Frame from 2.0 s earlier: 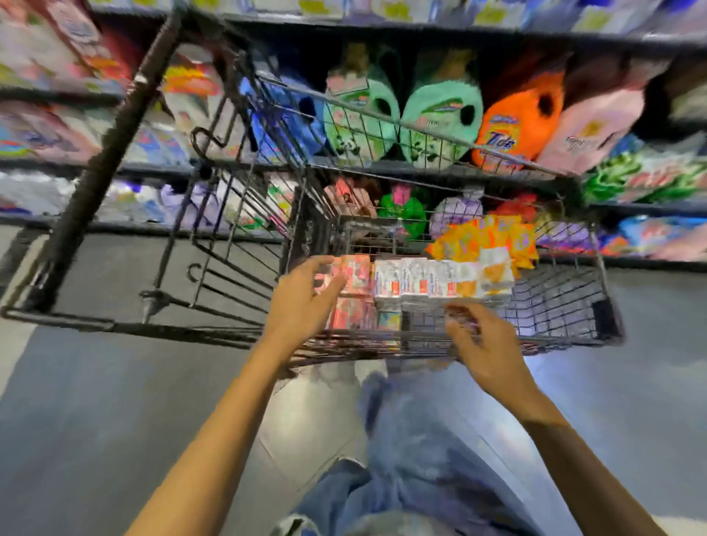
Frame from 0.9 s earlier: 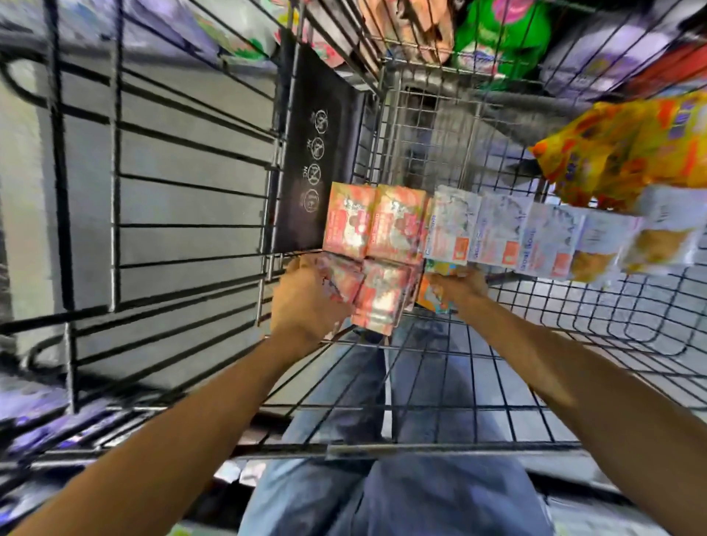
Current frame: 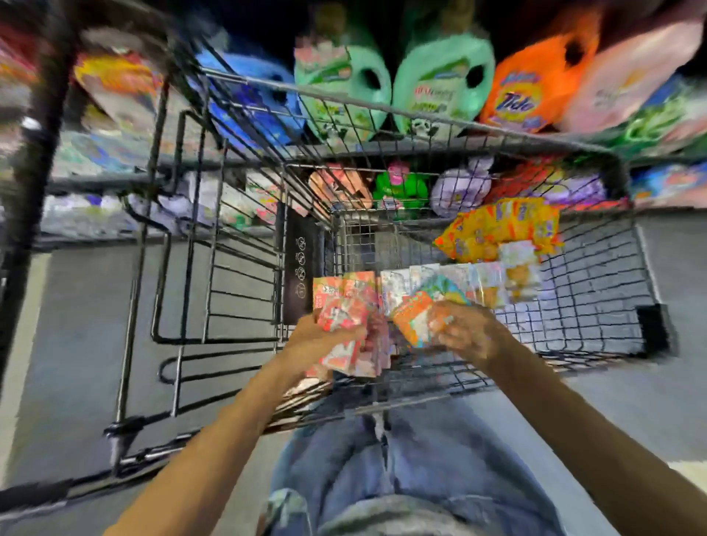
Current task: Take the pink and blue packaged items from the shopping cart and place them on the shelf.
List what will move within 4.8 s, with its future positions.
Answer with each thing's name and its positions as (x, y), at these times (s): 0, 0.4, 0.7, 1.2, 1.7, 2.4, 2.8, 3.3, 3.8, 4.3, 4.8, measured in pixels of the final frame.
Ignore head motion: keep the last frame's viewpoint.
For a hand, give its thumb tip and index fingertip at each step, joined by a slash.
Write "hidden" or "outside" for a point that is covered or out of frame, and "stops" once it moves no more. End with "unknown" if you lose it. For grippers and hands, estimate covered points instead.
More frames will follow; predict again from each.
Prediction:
blue and orange soap box: (429, 311) (526, 417) outside outside outside outside outside hidden outside outside outside
pink goat soap box: (341, 333) (394, 353) (541, 434) outside outside outside outside outside outside outside hidden
left hand: (362, 338)/(355, 325) (401, 362)/(402, 356) (545, 455)/(549, 437) outside outside outside outside outside outside outside unknown
right hand: (435, 305)/(429, 307) (541, 419)/(539, 428) outside outside outside outside outside unknown

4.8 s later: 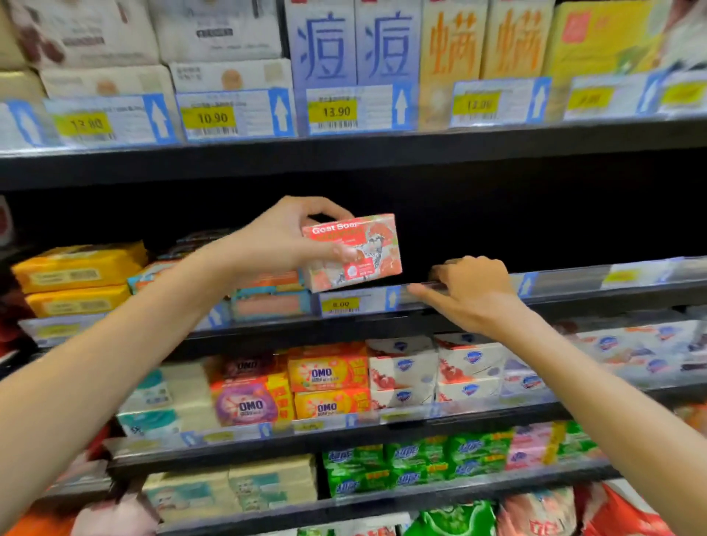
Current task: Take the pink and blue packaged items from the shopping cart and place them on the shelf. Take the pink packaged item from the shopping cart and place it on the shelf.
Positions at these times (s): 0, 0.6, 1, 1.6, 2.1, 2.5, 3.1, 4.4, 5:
pink goat soap box: (352, 252) (362, 265) (355, 277) (354, 282) (354, 282) hidden hidden hidden hidden
left hand: (359, 258)/(358, 226) (365, 264)/(365, 246) (358, 278)/(348, 278) (365, 263)/(369, 239) (315, 505)/(300, 455) outside unknown
right hand: (404, 283)/(438, 287) (405, 290)/(443, 294) (409, 293)/(443, 297) (402, 283)/(423, 254) (357, 516)/(351, 463) outside unknown

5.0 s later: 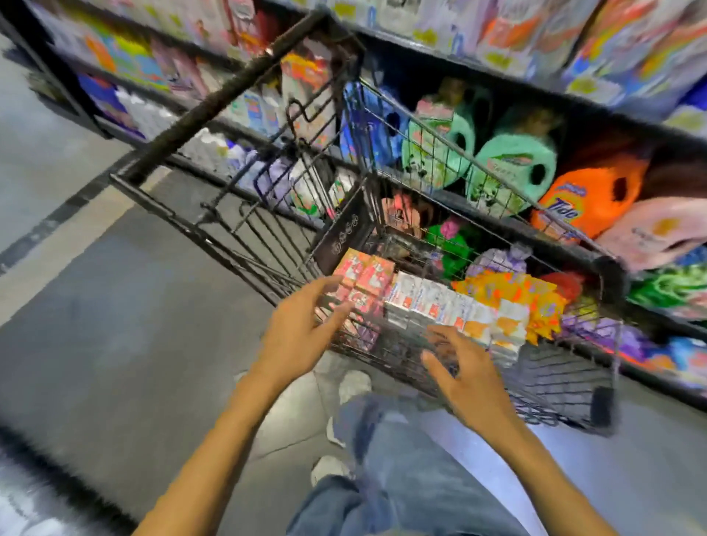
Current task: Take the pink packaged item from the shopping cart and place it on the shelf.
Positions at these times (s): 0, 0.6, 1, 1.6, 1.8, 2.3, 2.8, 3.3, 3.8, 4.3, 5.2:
pink goat soap box: (335, 296) (335, 296) (333, 295) (339, 308) (341, 308) (356, 270) (412, 314) (572, 518) outside outside outside
pink goat soap box: (363, 307) (363, 307) (356, 311) (367, 317) (371, 316) (414, 285) (468, 419) outside outside outside outside
left hand: (353, 303)/(345, 282) (361, 278)/(345, 289) (336, 303)/(331, 292) (341, 311)/(336, 297) (342, 309)/(340, 294) (361, 267)/(363, 255) (418, 306)/(427, 299) (584, 511)/(588, 502) outside outside outside
right hand: (419, 353)/(419, 327) (362, 286)/(381, 297) (344, 300)/(376, 305) (359, 311)/(374, 316) (368, 314)/(374, 316) (414, 282)/(413, 282) (471, 412)/(476, 421) outside outside outside outside

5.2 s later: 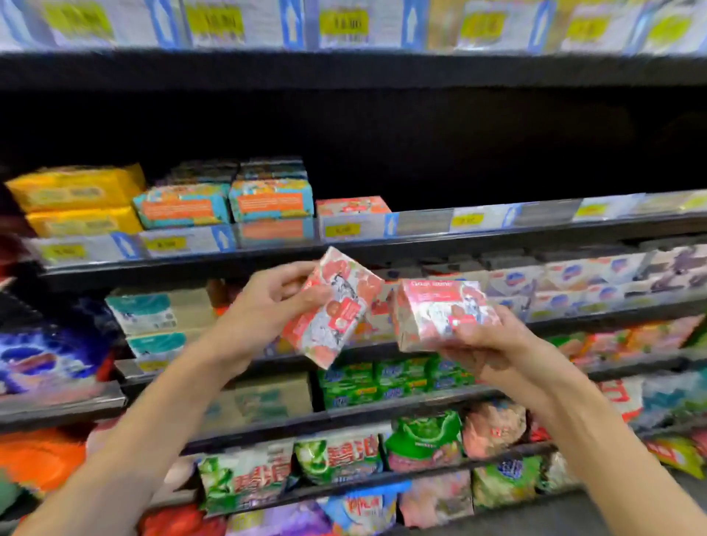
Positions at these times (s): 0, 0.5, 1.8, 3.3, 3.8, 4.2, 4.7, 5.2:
pink goat soap box: (333, 306) (358, 153) (341, 197) hidden hidden hidden hidden hidden
pink goat soap box: (444, 314) (448, 170) (415, 214) hidden hidden hidden hidden hidden
left hand: (344, 304)/(339, 274) (363, 140)/(373, 123) (356, 190)/(353, 199) unknown
right hand: (465, 351)/(432, 299) (436, 193)/(457, 157) (406, 199)/(405, 189) outside unknown

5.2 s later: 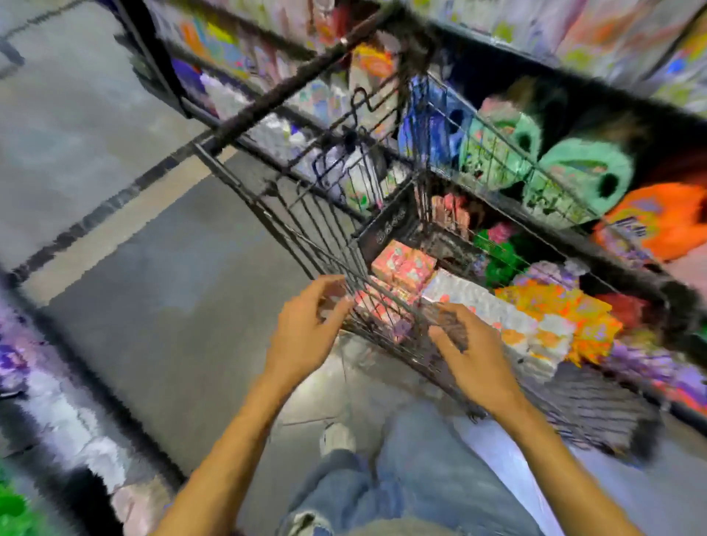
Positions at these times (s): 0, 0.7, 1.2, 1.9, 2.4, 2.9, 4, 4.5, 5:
pink goat soap box: (370, 296) (370, 296) (372, 290) (377, 304) (406, 254) (434, 279) outside outside outside
pink goat soap box: (394, 312) (394, 312) (396, 309) (404, 316) (447, 283) (472, 365) outside outside outside
left hand: (350, 298)/(348, 282) (392, 270)/(381, 269) (383, 299)/(367, 280) (379, 311)/(373, 308) (412, 254)/(400, 253) (436, 283)/(443, 275) outside outside outside
right hand: (428, 330)/(427, 309) (417, 284)/(420, 298) (385, 295)/(403, 308) (397, 308)/(405, 313) (447, 280)/(452, 276) (486, 353)/(483, 369) outside outside outside

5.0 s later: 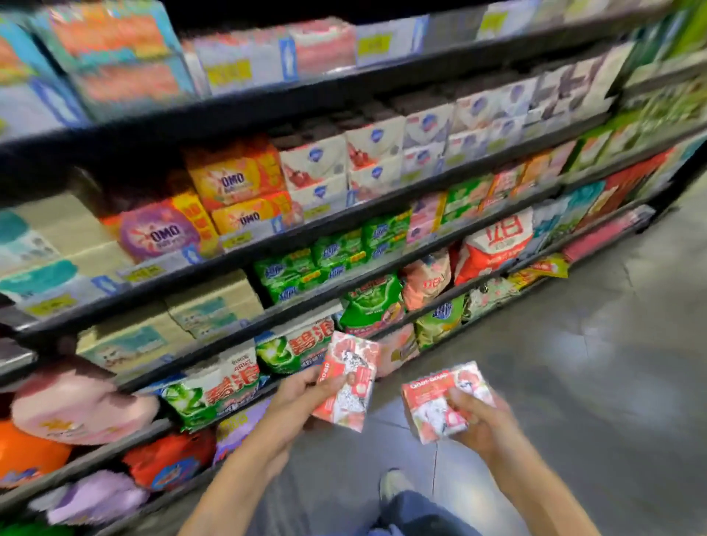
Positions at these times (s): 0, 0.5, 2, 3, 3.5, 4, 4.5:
pink goat soap box: (347, 380) (297, 59) (203, 13) (208, 19) (208, 19) hidden hidden
pink goat soap box: (447, 401) (416, 76) (290, 22) (293, 21) (293, 21) hidden hidden
left hand: (347, 382)/(353, 374) (293, 70)/(302, 81) (201, 10)/(205, 12) outside (319, 241)/(269, 217) outside outside
right hand: (443, 404)/(436, 385) (419, 71)/(411, 56) (287, 16)/(283, 20) outside (348, 233)/(320, 199) (404, 492)/(362, 469) outside

